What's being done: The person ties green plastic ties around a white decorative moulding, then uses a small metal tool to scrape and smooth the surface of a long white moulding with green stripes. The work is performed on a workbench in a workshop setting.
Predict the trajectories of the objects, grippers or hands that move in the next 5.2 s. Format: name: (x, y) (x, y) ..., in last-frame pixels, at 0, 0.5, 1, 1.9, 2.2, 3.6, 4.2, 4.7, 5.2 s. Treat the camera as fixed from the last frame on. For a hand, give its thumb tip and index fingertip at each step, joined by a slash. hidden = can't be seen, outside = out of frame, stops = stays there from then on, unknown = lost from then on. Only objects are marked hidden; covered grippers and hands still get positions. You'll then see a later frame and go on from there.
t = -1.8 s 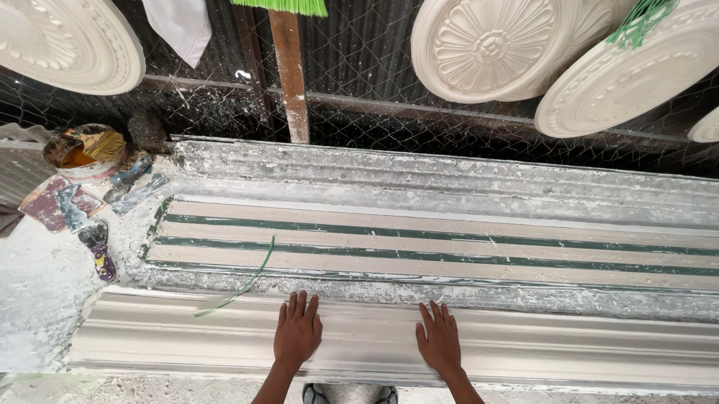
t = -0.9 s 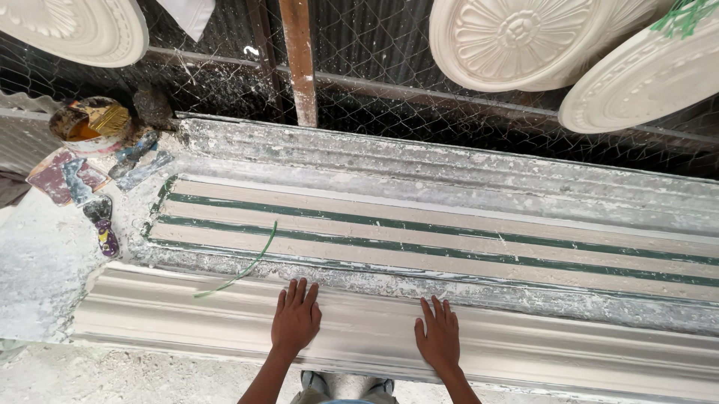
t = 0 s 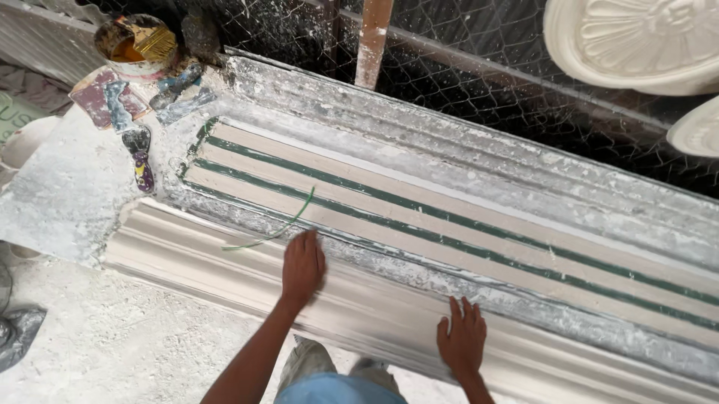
green plastic tie: (281, 231) (295, 238) (323, 220) (313, 185) (305, 185) (288, 207) (287, 211) (294, 214) (300, 216)
left hand: (317, 245)/(312, 225) (321, 246)/(322, 244) (343, 264)/(341, 264) (335, 242)/(343, 235) (333, 242)/(335, 236) (332, 248)/(336, 235) (333, 245)/(333, 245) (334, 239)/(340, 238) (336, 240)/(335, 236)
right hand: (443, 317)/(453, 296) (375, 309)/(378, 293) (352, 263)/(352, 262) (354, 241)/(348, 237) (343, 245)/(341, 240) (345, 244)/(346, 231) (343, 247)/(340, 243) stops

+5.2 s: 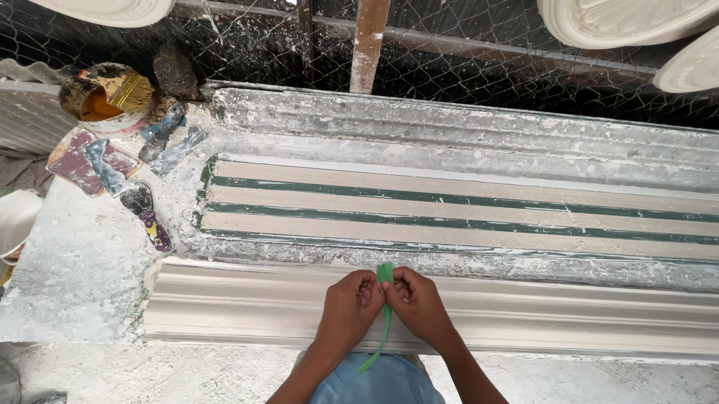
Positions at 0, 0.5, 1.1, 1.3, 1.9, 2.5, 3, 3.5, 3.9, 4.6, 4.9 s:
green plastic tie: (386, 314) (509, 274) (394, 294) (385, 292) (378, 293) (514, 263) (389, 306) (386, 296) (385, 302) (384, 303) (382, 295)
green plastic tie: hidden (330, 261) (320, 243) stops
left hand: (382, 286)/(377, 280) (307, 251)/(308, 254) (362, 271)/(365, 259) (383, 287)/(385, 276) (375, 282)/(370, 277) (284, 247)/(281, 251) (368, 271)/(372, 261) (384, 284)/(387, 281) (386, 288)/(388, 283) (388, 289)/(379, 285) (374, 278)/(371, 277)
right hand: (383, 285)/(381, 284) (529, 265)/(525, 270) (409, 281)/(402, 277) (394, 283)/(389, 282) (380, 283)/(382, 282) (563, 253)/(560, 257) (403, 283)/(397, 277) (393, 286)/(392, 283) (394, 290)/(391, 288) (388, 291)/(385, 290) (393, 292)/(392, 294)

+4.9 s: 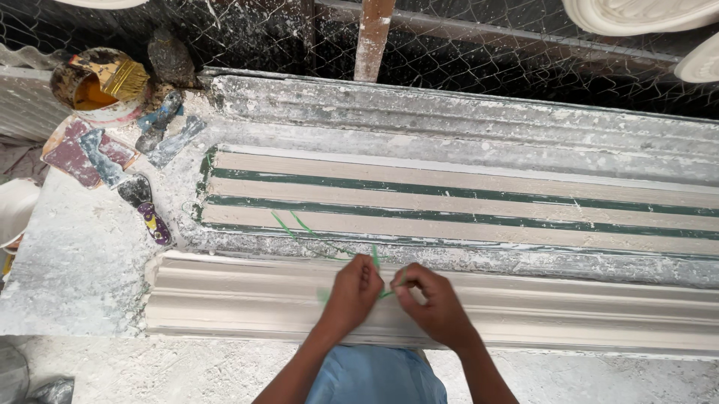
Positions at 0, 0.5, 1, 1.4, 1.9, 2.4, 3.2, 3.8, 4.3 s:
green plastic tie: (388, 293) (460, 283) (403, 293) (385, 275) (395, 274) (401, 291) (414, 269) (380, 293) (410, 298)
green plastic tie: (373, 258) (303, 269) stops
left hand: (378, 274)/(376, 273) (278, 233)/(278, 234) (393, 325)/(393, 305) (377, 285)/(390, 289) (391, 288)/(399, 300) (378, 300)/(396, 280) (392, 292)/(395, 288) (406, 338)/(405, 335) (403, 311)/(409, 306)
right hand: (399, 290)/(398, 292) (540, 270)/(538, 278) (436, 261)/(430, 265) (409, 273)/(397, 281) (402, 276)/(384, 278) (393, 294)/(387, 293) (404, 280)/(390, 272) (403, 319)/(393, 319) (412, 305)/(413, 306)

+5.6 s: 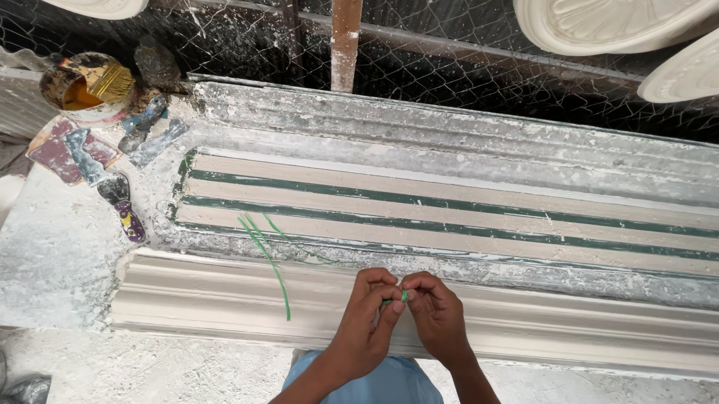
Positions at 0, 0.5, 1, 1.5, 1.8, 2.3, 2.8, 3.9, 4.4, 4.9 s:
green plastic tie: (402, 296) (419, 283) (418, 295) (427, 277) (422, 281) (427, 278) (437, 285) (409, 279) (437, 279) (399, 277)
left hand: (399, 303)/(402, 299) (415, 289)/(417, 288) (429, 293)/(421, 284) (421, 287)/(417, 280) (414, 270)/(418, 277) (422, 292)/(426, 298) (428, 305)/(436, 301) (398, 256)/(387, 251) (432, 302)/(437, 305) (389, 256)/(380, 246)
right hand: (408, 293)/(405, 288) (420, 293)/(420, 284) (434, 285)/(431, 280) (444, 270)/(438, 266) (426, 275)/(420, 274) (438, 271)/(430, 275) (448, 266)/(443, 265) (422, 301)/(429, 299) (455, 270)/(454, 272) (418, 294)/(424, 294)

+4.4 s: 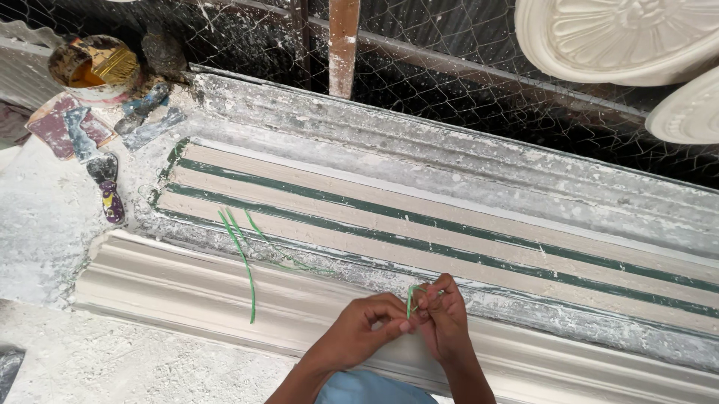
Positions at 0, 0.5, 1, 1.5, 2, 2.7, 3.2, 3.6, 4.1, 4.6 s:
green plastic tie: (410, 301) (375, 294) (353, 263) (332, 233) stops
green plastic tie: (275, 247) (275, 247) (275, 247) (272, 244) (267, 243) (363, 283) (374, 294) (381, 299) (385, 335) (358, 280)
left hand: (402, 324)/(408, 328) (368, 271)/(361, 259) (345, 261)/(346, 258) (295, 267)/(299, 256) (291, 268)/(302, 252) (363, 298)/(368, 297) (369, 310)/(372, 315) (368, 304)/(364, 298) (359, 325)/(374, 311) (339, 289)/(349, 290)
right hand: (433, 293)/(433, 296) (394, 315)/(401, 315) (429, 281)/(418, 271) (429, 298)/(417, 292) (415, 296)/(403, 293) (404, 275)/(386, 277) (389, 281)/(366, 278) (388, 283)/(375, 292) (376, 317)/(374, 328) (356, 302)/(346, 284)

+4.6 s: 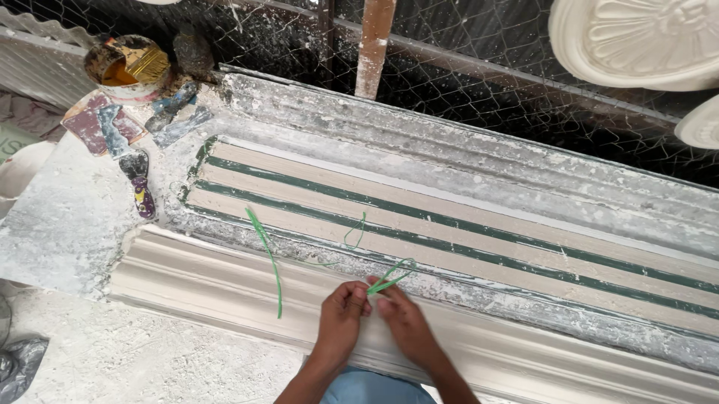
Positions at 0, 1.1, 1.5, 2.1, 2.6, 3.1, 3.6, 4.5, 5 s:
green plastic tie: (388, 279) (358, 256) (328, 279) (322, 271) (333, 270) (332, 264) (337, 264) (323, 275) (354, 268)
left hand: (363, 287)/(373, 289) (346, 298)/(353, 283) (343, 321)/(347, 316) (332, 261)/(339, 270) (334, 273)/(341, 272) (332, 272)/(342, 268) (339, 268)/(348, 267) (345, 274)/(347, 266) (346, 277)/(353, 274)
right hand: (381, 301)/(370, 282) (368, 277)/(361, 277) (361, 322)/(353, 317) (343, 270)/(339, 265) (347, 275)/(354, 273) (351, 268)/(347, 263) (346, 278)/(348, 265) (360, 277)/(359, 269) (352, 280)/(349, 266)

